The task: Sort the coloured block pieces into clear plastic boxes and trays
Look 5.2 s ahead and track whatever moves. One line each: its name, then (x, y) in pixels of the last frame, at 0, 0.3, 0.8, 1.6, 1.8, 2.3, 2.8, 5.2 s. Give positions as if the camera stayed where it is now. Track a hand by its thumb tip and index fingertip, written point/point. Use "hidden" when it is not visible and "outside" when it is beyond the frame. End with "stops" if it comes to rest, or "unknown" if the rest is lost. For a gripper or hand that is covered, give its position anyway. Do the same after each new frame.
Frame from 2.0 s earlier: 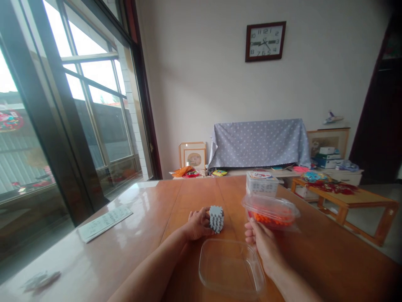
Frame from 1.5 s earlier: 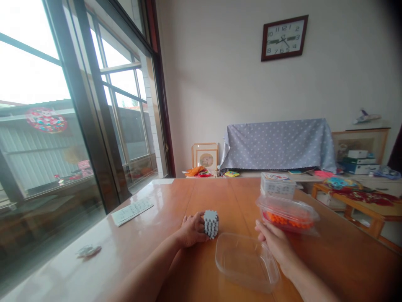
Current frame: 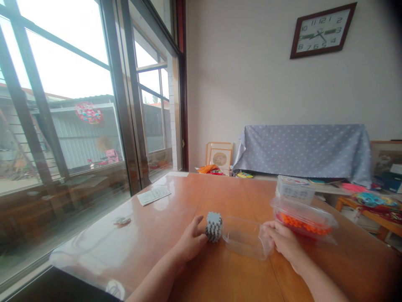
right hand: (265, 225)/(264, 229) (264, 228)/(263, 228) (260, 228)/(258, 229) (261, 227)/(259, 226) (261, 227)/(258, 226) (263, 226)/(260, 226) (266, 224)/(263, 229) (270, 230)/(269, 237)

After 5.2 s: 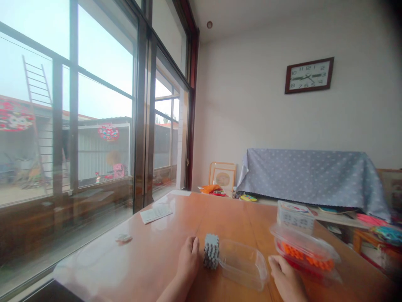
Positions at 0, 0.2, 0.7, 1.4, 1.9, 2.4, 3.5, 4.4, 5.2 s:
grey toothed block piece: (212, 240) (212, 240) (212, 240) (212, 240) (212, 240) (212, 240) (229, 243) (230, 263) (232, 263)
right hand: (271, 260)/(270, 269) (270, 258)/(270, 267) (272, 256)/(273, 265) (273, 257)/(271, 265) (276, 254)/(274, 255) (225, 248)/(225, 233) (232, 251)/(230, 242) (235, 264)/(233, 253) (267, 254)/(272, 268)

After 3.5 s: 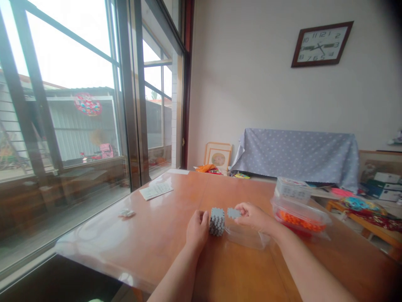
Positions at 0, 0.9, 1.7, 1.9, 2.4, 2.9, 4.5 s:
grey toothed block piece: (234, 214) (234, 230) stops
grey toothed block piece: (217, 213) (217, 213) (217, 213) (217, 213) (217, 212) (219, 209) (249, 234)
left hand: (207, 212)/(208, 218) (207, 212)/(207, 217) (208, 210)/(204, 211) (217, 208)/(212, 203) (218, 220)/(223, 204) (222, 214)/(226, 202) (233, 210)/(232, 205)
right hand: (237, 220)/(235, 213) (239, 230)/(236, 222) (266, 221)/(270, 232) (263, 227)/(269, 234) (261, 227)/(267, 233) stops

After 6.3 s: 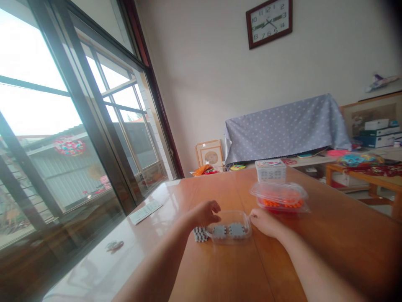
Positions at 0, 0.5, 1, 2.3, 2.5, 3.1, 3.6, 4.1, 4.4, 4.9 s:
grey toothed block piece: hidden (200, 222) (201, 222) (218, 229) stops
grey toothed block piece: hidden hidden hidden hidden hidden (200, 222) (209, 214) (238, 222) (238, 227) (238, 227)
left hand: (219, 221)/(219, 213) (200, 232)/(202, 215) (199, 231)/(202, 216) (215, 227)/(221, 224) (216, 228)/(222, 226) (199, 233)/(202, 216) (207, 222)/(210, 211) (240, 232)/(240, 221) (236, 224)/(236, 216) (198, 223)/(200, 213)

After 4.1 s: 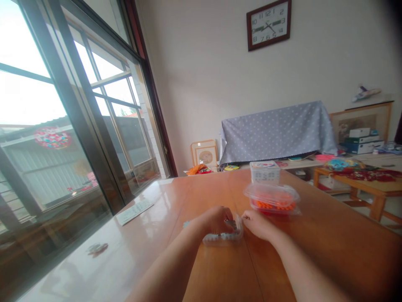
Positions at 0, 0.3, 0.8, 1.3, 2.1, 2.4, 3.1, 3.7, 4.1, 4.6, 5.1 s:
grey toothed block piece: hidden hidden (191, 228) (191, 227) (212, 227) (211, 230) stops
grey toothed block piece: hidden hidden hidden hidden hidden hidden (192, 227) (203, 217) (229, 223) (229, 226) (229, 226)
left hand: (232, 234)/(233, 223) (229, 226)/(229, 218) (190, 225)/(192, 214) (189, 238)/(192, 221) (213, 240)/(217, 223) (210, 235)/(216, 223) (189, 239)/(193, 221) (203, 226)/(205, 216) (231, 234)/(230, 220) (210, 219)/(211, 214) (192, 243)/(195, 223)

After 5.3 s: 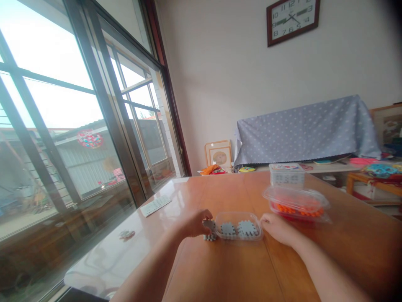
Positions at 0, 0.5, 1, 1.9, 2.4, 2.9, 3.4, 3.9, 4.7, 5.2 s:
grey toothed block piece: (209, 224) (224, 218) (229, 226) stops
grey toothed block piece: hidden hidden hidden (210, 229) (210, 225) (229, 216) (248, 223) (247, 226) stops
grey toothed block piece: hidden hidden hidden hidden hidden hidden hidden (211, 228) (208, 226) (223, 218)
left hand: (208, 233)/(211, 220) (225, 227)/(226, 216) (227, 228)/(230, 223) (208, 226)/(211, 215) (207, 234)/(211, 219) (231, 224)/(231, 214) (251, 233)/(248, 219) (210, 218)/(214, 210) (206, 234)/(208, 218) (224, 227)/(224, 213)

